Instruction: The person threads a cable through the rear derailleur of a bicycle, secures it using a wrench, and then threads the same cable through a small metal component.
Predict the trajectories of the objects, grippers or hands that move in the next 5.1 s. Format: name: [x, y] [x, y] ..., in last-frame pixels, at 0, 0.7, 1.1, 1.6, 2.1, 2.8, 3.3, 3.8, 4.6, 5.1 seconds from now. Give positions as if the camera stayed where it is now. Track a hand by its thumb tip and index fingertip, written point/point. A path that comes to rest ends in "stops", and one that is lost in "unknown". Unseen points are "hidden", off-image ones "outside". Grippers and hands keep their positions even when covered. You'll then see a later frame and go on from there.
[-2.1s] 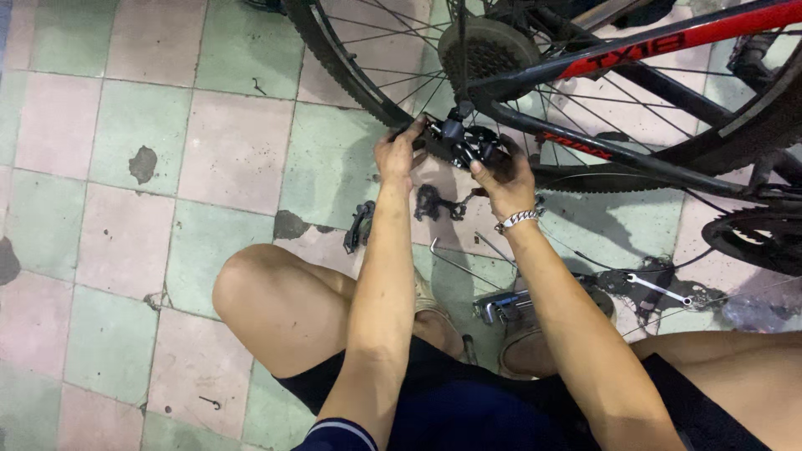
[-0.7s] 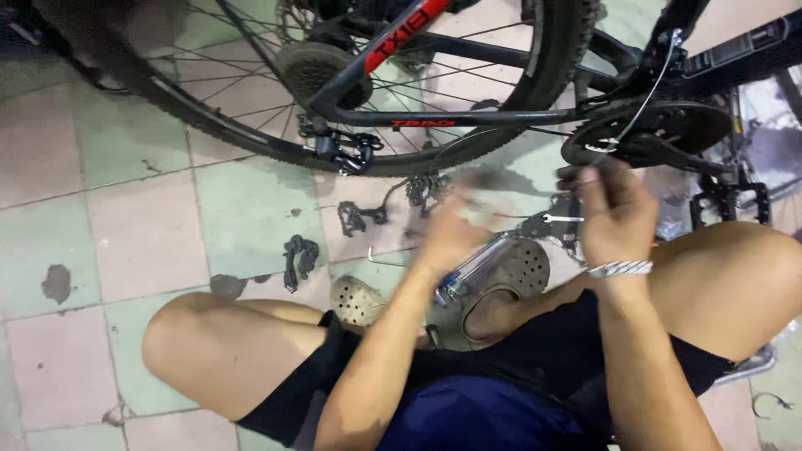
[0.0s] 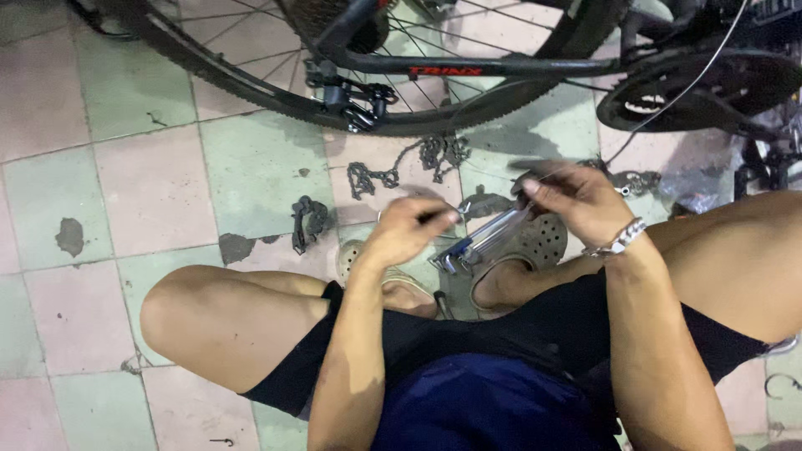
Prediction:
shift cable with black housing: [491, 210] [524, 194] [506, 192] [417, 204] [393, 196] [389, 204] [328, 142] [334, 127] [345, 108] [346, 104]
left hand: [452, 215]/[452, 210] [490, 188]/[488, 184] [484, 185]/[488, 180] [398, 190]/[363, 159] [368, 184]/[361, 171] [353, 256]/[350, 234] [275, 275]/[271, 266] [273, 248]/[251, 236] [322, 136]/[329, 141] [321, 134]/[328, 137]
right hand: [531, 187]/[522, 164] [577, 194]/[580, 193] [523, 198]/[544, 177] [414, 222]/[412, 214] [383, 219]/[389, 216] [388, 134]/[383, 144] [372, 72]/[369, 76] [391, 58]/[393, 63] [389, 53]/[390, 60] [388, 52]/[388, 59]

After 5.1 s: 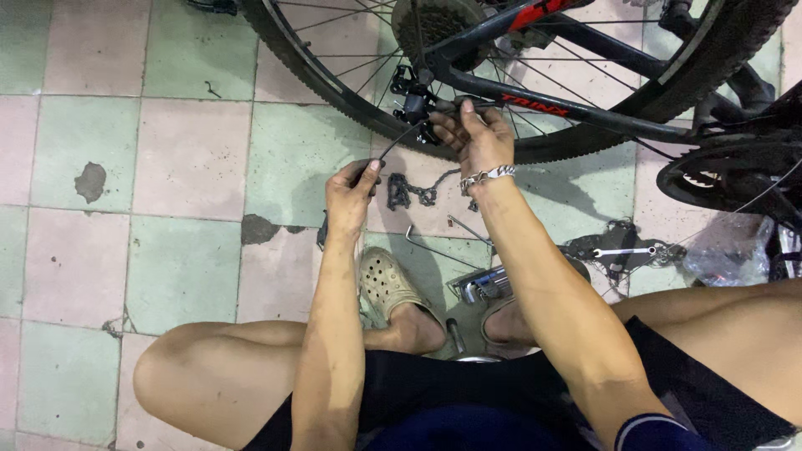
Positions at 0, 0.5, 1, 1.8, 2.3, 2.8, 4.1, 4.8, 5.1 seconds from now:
shift cable with black housing: [401, 135] [364, 124] [347, 105] [330, 49] [314, 48] [309, 63] [367, 66] [347, 75] [370, 73]
left hand: [376, 163]/[381, 166] [320, 180]/[322, 176] [324, 169]/[328, 163] [385, 163]/[388, 164] [294, 98]/[290, 87] [321, 82]/[316, 67] [436, 200]/[437, 196] [444, 197]/[414, 176] [444, 213]/[445, 205]
right hand: [467, 102]/[463, 108] [479, 107]/[470, 97] [322, 141]/[332, 144] [321, 68]/[334, 57] [313, 30]/[320, 24] [312, 37]/[318, 33] [375, 109]/[380, 96] [390, 167]/[391, 147] [426, 159]/[433, 164]

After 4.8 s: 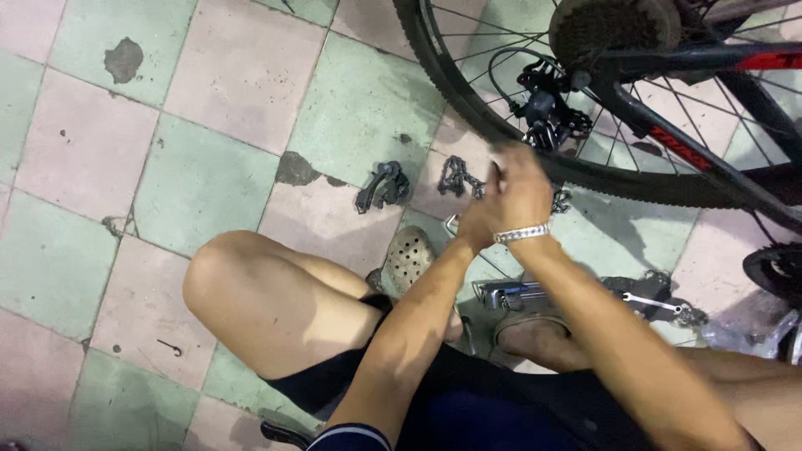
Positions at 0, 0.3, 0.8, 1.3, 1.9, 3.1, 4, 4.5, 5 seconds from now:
shift cable with black housing: [499, 54] [504, 59] [505, 67] [507, 73] [498, 62] [488, 57] [488, 83] [523, 157] hidden
left hand: [514, 212]/[487, 180] [509, 228]/[511, 221] [503, 98]/[499, 94] [506, 104]/[498, 97] [504, 139]/[505, 128] [510, 144]/[515, 143] [456, 194]/[442, 200] [454, 203]/[451, 203] [641, 384]/[630, 364]
right hand: [498, 168]/[509, 147] [524, 170]/[525, 176] [530, 168]/[531, 170] [524, 173]/[525, 169] [531, 171]/[533, 163] [535, 177]/[536, 175] [542, 173]/[544, 167] [530, 197]/[536, 186] outside

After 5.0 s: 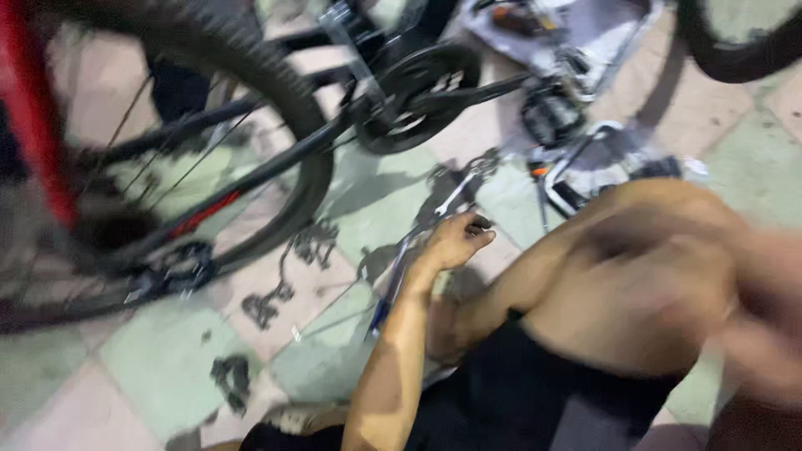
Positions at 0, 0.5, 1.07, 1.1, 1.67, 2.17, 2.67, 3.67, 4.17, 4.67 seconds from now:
small silver wrench: [456, 190] [456, 190] [481, 178] [480, 176] [455, 173] [331, 222] [162, 289] [197, 261] [200, 248] [198, 251]
shiny black rear derailleur: [173, 272] [173, 272] [173, 272] [173, 272] [173, 272] [173, 272] [140, 221] [165, 216] [160, 219] [149, 231]
clear plastic bag: [540, 125] [540, 125] [498, 163] [500, 160] [536, 210] hidden hidden hidden hidden hidden
left hand: [494, 244]/[484, 231] [528, 217]/[525, 215] [492, 215]/[485, 211] [491, 215]/[486, 210] [444, 197]/[438, 188] [364, 268]/[340, 264] [191, 287]/[192, 282] [227, 247]/[212, 250] [236, 237]/[218, 240] [226, 239]/[216, 236]
right hand: [571, 302]/[553, 226] [558, 235]/[571, 222] [491, 189]/[502, 166] [494, 191]/[504, 167] [517, 239]/[522, 212] [465, 253]/[443, 196] [160, 220]/[184, 184] [164, 201]/[190, 205] [169, 198]/[188, 189] [165, 204]/[176, 197]

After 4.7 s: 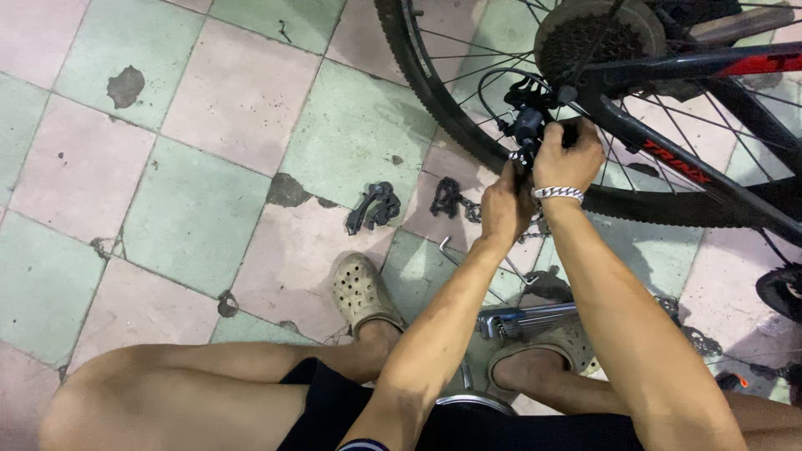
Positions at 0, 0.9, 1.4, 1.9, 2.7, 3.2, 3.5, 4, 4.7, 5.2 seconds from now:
shift cable with black housing: [494, 70] [494, 70] [494, 70] [494, 70] [479, 79] [458, 86] [460, 91] [460, 93] [458, 95] [452, 94]
small silver wrench: [518, 169] [519, 172] [516, 167] [484, 188] [492, 162] [502, 170] [498, 169] [504, 170] [507, 168] [498, 173]
left hand: [527, 180]/[521, 169] [513, 161]/[523, 170] [505, 161]/[530, 177] [499, 162]/[503, 178] [512, 166]/[506, 156] [512, 168]/[514, 163] [512, 167]/[518, 174] [521, 171]/[525, 177] [522, 174]/[527, 173] [518, 178]/[523, 179]
right hand: [557, 124]/[561, 126] [552, 124]/[557, 119] [551, 127]/[553, 119] [552, 129]/[559, 117] [529, 185]/[532, 181] [538, 191]/[540, 189] [544, 189]/[546, 191] [545, 186]/[545, 180] [545, 187]/[537, 186] [546, 187]/[539, 186]

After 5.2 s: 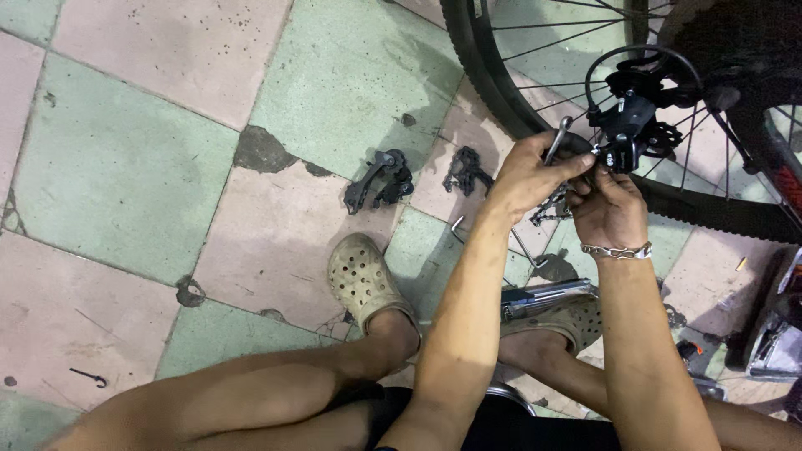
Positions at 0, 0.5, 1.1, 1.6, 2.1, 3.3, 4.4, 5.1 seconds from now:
shift cable with black housing: [627, 48] [622, 49] [627, 60] [625, 67] [624, 62] [612, 39] [606, 41] [608, 25]
small silver wrench: [556, 142] [563, 150] [563, 141] [563, 148] [567, 146] [552, 140] [536, 139] [531, 127]
shiny black rear derailleur: [632, 121] [632, 121] [632, 121] [627, 133] [625, 131] [619, 112] [612, 110] [618, 104]
left hand: [587, 157]/[584, 155] [588, 155]/[587, 162] [583, 146]/[581, 135] [585, 157]/[584, 153] [593, 175]/[582, 141] [586, 156]/[584, 144] [568, 143]/[572, 129] [568, 138]/[568, 122]
right hand: [603, 167]/[595, 165] [603, 167]/[594, 165] [613, 174]/[601, 166] [595, 170]/[590, 152] [584, 175]/[591, 141] [610, 163]/[611, 155] [604, 144]/[657, 110] [588, 150]/[659, 105]

